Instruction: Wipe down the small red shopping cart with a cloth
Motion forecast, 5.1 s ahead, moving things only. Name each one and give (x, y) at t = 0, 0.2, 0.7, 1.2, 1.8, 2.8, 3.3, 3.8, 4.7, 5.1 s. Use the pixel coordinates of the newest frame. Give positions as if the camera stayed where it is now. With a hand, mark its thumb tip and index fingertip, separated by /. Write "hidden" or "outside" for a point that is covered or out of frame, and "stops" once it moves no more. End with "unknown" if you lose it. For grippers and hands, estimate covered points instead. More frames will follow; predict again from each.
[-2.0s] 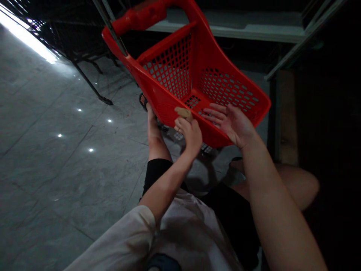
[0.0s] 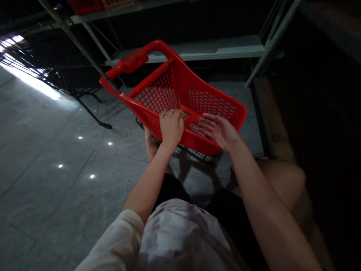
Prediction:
small red shopping cart: (177, 102) (179, 102) (180, 104) (179, 103) (179, 102) (180, 92) (172, 85) (162, 79) (160, 81) (160, 86)
tan cloth: (184, 115) (189, 122) (204, 138) (203, 137) (214, 143) (192, 135) (202, 117) (170, 115) (182, 113) (153, 126)
left hand: (181, 117)/(188, 118) (221, 140)/(222, 136) (199, 122)/(197, 122) (194, 123)/(190, 130) (193, 125)/(188, 132) (188, 120)/(184, 123) (185, 116)/(185, 121) (162, 106)/(165, 109) (159, 109)/(161, 113) (151, 114)/(150, 120)
right hand: (215, 114)/(205, 116) (226, 113)/(217, 112) (200, 141)/(198, 126) (207, 145)/(204, 131) (220, 148)/(216, 138) (193, 139)/(189, 131) (208, 118)/(204, 113) (174, 117)/(172, 113) (189, 112)/(187, 109) (157, 126)/(158, 123)

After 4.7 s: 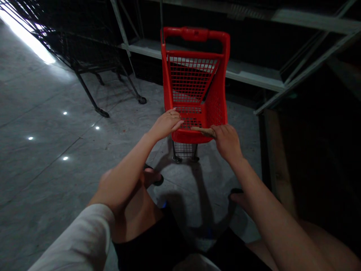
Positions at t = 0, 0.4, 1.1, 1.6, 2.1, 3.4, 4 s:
small red shopping cart: (193, 90) (192, 95) (196, 95) (200, 95) (205, 95) (229, 122) (228, 125)
tan cloth: (205, 132) (172, 139) (196, 133) (180, 138) (220, 114) (216, 135) (204, 129)
left hand: (183, 121)/(181, 125) (171, 124)/(166, 129) (174, 123)/(167, 130) (184, 118)/(175, 127) (182, 125)/(173, 134) (187, 120)/(184, 117) (205, 136)/(211, 117)
right hand: (215, 133)/(212, 128) (177, 141)/(177, 137) (205, 127)/(199, 121) (183, 131)/(180, 124) (228, 111)/(222, 106) (231, 136)/(227, 122) (199, 118)/(208, 97)

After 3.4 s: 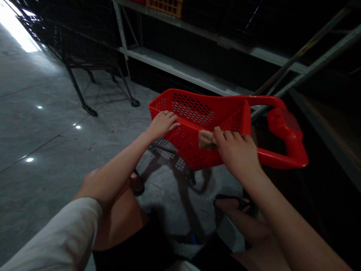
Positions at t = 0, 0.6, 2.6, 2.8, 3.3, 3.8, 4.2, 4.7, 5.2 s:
small red shopping cart: (217, 129) (217, 131) (197, 119) (200, 122) (207, 129) (216, 139) (222, 148) (234, 147) (224, 139)
tan cloth: (206, 139) (196, 133) (178, 132) (182, 129) (181, 118) (197, 130) (197, 122) (188, 127) (195, 143)
left hand: (181, 125)/(177, 122) (197, 140)/(202, 124) (178, 137)/(182, 130) (182, 132)/(185, 127) (179, 120)/(181, 116) (193, 128)/(196, 121) (195, 123)/(198, 120) (189, 123)/(190, 126) (196, 139)/(190, 136)
right hand: (219, 140)/(216, 129) (192, 123)/(201, 106) (187, 111)/(183, 117) unknown

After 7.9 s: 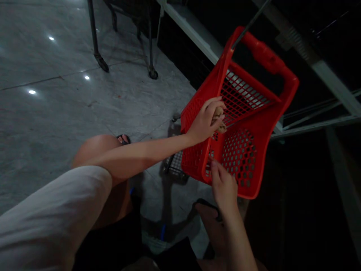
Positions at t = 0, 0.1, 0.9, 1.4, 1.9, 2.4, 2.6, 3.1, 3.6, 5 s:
small red shopping cart: (235, 124) (231, 122) (233, 131) (234, 137) (233, 144) (237, 139) (243, 133) (243, 134) (243, 136) (240, 137)
tan cloth: (218, 120) (213, 131) (214, 109) (207, 116) (200, 119) (199, 117) (198, 126) (196, 150) (212, 96) (217, 109)
left hand: (217, 114)/(221, 108) (214, 133)/(219, 124) (216, 121)/(230, 112) (207, 115)/(213, 94) (194, 126)/(202, 108) (199, 104)/(202, 93) unknown
right hand: (214, 161)/(207, 160) (226, 144)/(216, 137) (228, 134)/(212, 122) (212, 134)/(212, 120) (218, 131)/(211, 119) (222, 125)/(212, 114) (223, 120)/(214, 110) unknown

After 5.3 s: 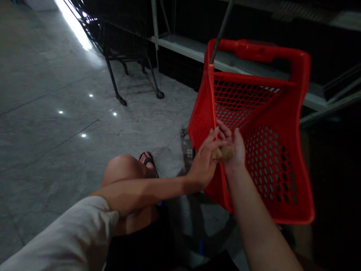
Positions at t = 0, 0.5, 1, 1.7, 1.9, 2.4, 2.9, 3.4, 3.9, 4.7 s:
small red shopping cart: (249, 129) (244, 131) (247, 143) (244, 133) (236, 124) (253, 137) (250, 155) (235, 158) (234, 158) (225, 139)
tan cloth: (223, 152) (222, 136) (207, 89) (215, 135) (211, 122) (203, 135) (194, 149) (223, 178) (194, 163) (242, 180)
left hand: (217, 156)/(227, 144) (214, 128)/(225, 117) (202, 91)/(202, 68) (222, 117)/(242, 107) (219, 105)/(233, 90) (233, 120)/(227, 110) (192, 116)/(193, 117) (193, 136)/(189, 131) (192, 131)/(187, 126) (194, 116)/(187, 113)
right hand: (237, 125)/(218, 123) (231, 128)/(217, 126) (205, 157)/(210, 129) (240, 156)/(237, 145) (237, 152)/(237, 147) (216, 147)/(244, 125) (205, 153)/(202, 139) (246, 194)/(240, 175) (200, 163)/(201, 154) (255, 181)/(252, 177)

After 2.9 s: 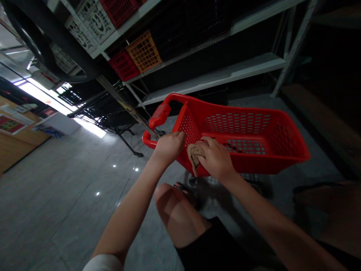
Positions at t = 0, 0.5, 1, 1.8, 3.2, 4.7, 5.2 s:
small red shopping cart: (226, 137) (222, 144) (225, 144) (214, 136) (200, 127) (201, 127) (202, 118)
tan cloth: (195, 154) (229, 162) (200, 163) (244, 156) (226, 143) (251, 144) (239, 142)
left hand: (179, 138)/(182, 137) (188, 147)/(186, 146) (186, 145)/(184, 144) (183, 136)/(180, 136) (174, 129)/(170, 130) (173, 124)/(170, 124) (224, 131)/(217, 135)
right hand: (202, 153)/(196, 146) (249, 163)/(239, 153) (203, 160)/(202, 155) (250, 150)/(250, 149) (229, 146)/(224, 142) (256, 149)/(246, 143) (242, 143)/(235, 140)

